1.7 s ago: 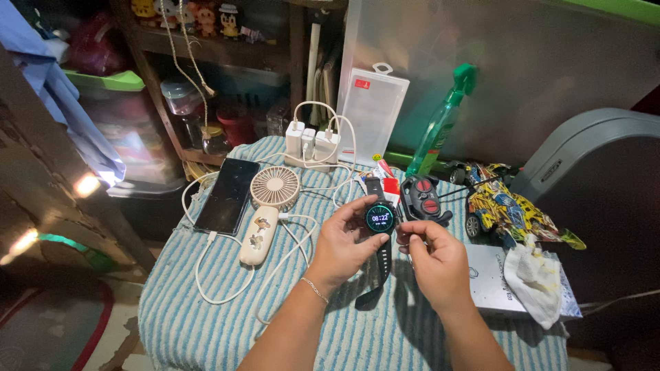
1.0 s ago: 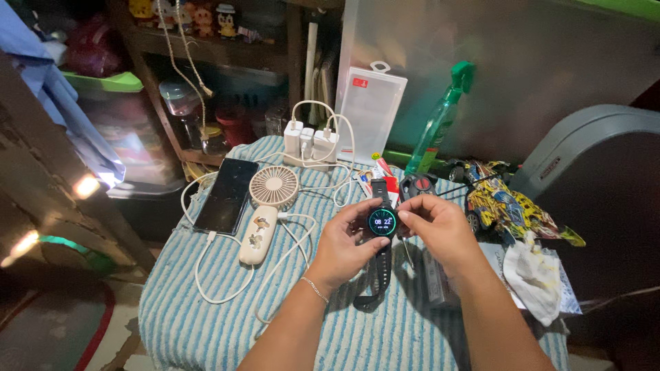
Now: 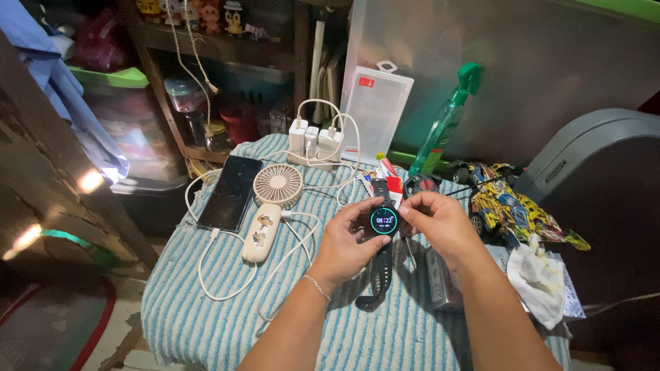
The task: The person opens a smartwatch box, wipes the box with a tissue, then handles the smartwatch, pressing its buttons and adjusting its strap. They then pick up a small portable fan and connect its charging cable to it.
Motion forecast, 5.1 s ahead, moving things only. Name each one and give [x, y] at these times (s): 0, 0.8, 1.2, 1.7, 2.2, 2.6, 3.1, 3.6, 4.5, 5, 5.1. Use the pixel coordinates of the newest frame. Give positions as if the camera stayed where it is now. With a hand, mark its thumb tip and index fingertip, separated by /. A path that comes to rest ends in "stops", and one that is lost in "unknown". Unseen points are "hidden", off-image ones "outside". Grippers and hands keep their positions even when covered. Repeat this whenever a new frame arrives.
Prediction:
right hand: [403, 209]/[402, 212] [406, 220]/[397, 210] [408, 229]/[401, 221] [389, 256]/[394, 228] [395, 248]/[397, 230] [394, 250]/[400, 224] [365, 267]/[359, 238] [396, 242]/[403, 219] [379, 254]/[378, 228] [399, 232]/[404, 206] [393, 231]/[390, 204]

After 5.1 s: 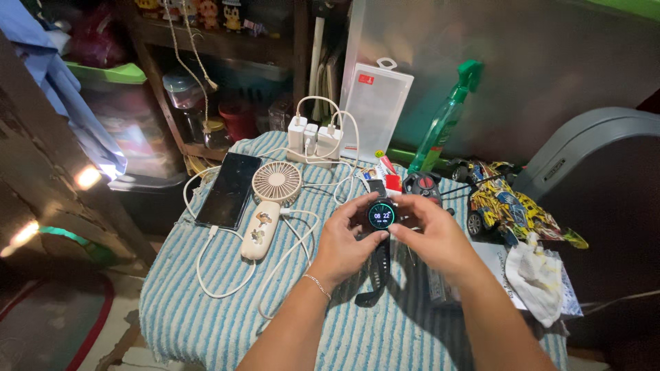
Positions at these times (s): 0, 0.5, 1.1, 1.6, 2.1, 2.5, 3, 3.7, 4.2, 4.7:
right hand: [394, 229]/[392, 202] [396, 191]/[388, 205] [392, 203]/[385, 205] [388, 216]/[382, 205] [401, 195]/[388, 204] [381, 223]/[382, 207] [402, 192]/[387, 205] [399, 206]/[386, 208] [396, 206]/[382, 207] [391, 212]/[381, 205]

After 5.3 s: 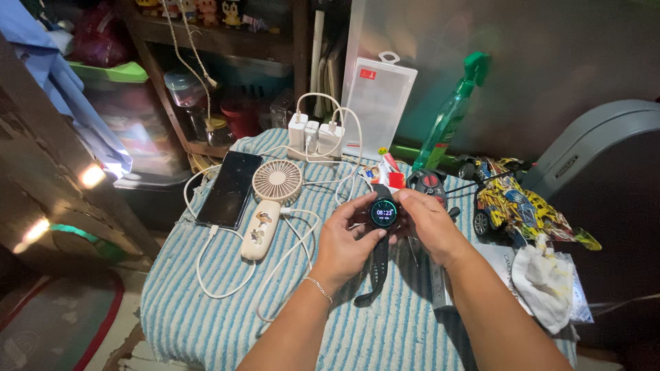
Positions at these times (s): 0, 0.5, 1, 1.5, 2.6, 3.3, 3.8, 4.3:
right hand: [404, 194]/[387, 205] [399, 199]/[386, 207] [388, 205]/[382, 206] [403, 202]/[385, 207] [398, 205]/[385, 207] [387, 215]/[382, 208] [382, 217]/[380, 207] [394, 209]/[380, 208]

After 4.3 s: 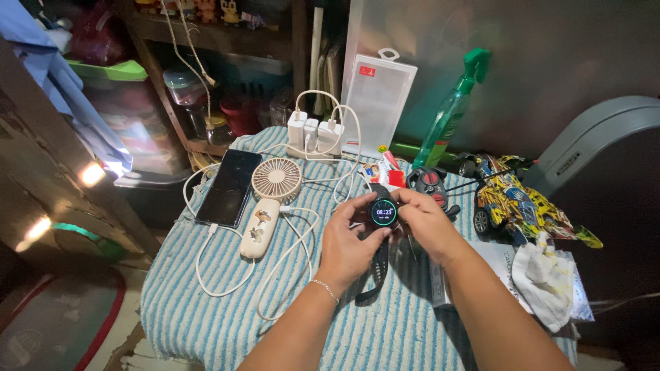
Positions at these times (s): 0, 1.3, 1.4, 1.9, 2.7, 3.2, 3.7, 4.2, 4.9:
black round smartwatch: [384, 212] [370, 205] [371, 205] [383, 208] [380, 212] stops
left hand: [386, 235]/[375, 197] [366, 217]/[367, 191] [369, 219]/[367, 192] [387, 230]/[361, 186] [380, 224]/[362, 191] [384, 229]/[373, 193] stops
right hand: [394, 208]/[380, 207] [390, 217]/[384, 201] [389, 217]/[386, 203] [393, 203]/[386, 198] [392, 210]/[387, 195] [392, 209]/[386, 198] [397, 212]/[389, 198] [396, 215]/[389, 199] [405, 202]/[396, 196]

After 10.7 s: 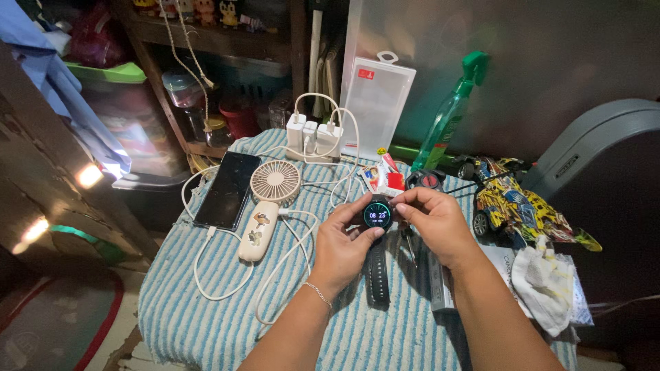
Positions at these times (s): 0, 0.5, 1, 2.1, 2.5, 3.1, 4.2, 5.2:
left hand: [381, 234]/[372, 195] [379, 233]/[371, 194] [379, 229]/[366, 191] [376, 225]/[367, 192] [366, 219]/[368, 195] [369, 221]/[369, 195] [387, 242]/[381, 200] [379, 240]/[377, 197]
right hand: [399, 208]/[394, 205] [399, 216]/[392, 211] [396, 220]/[389, 206] [393, 221]/[388, 203] [392, 222]/[388, 205] [394, 216]/[388, 201] [389, 207]/[388, 212] [385, 232]/[384, 209]

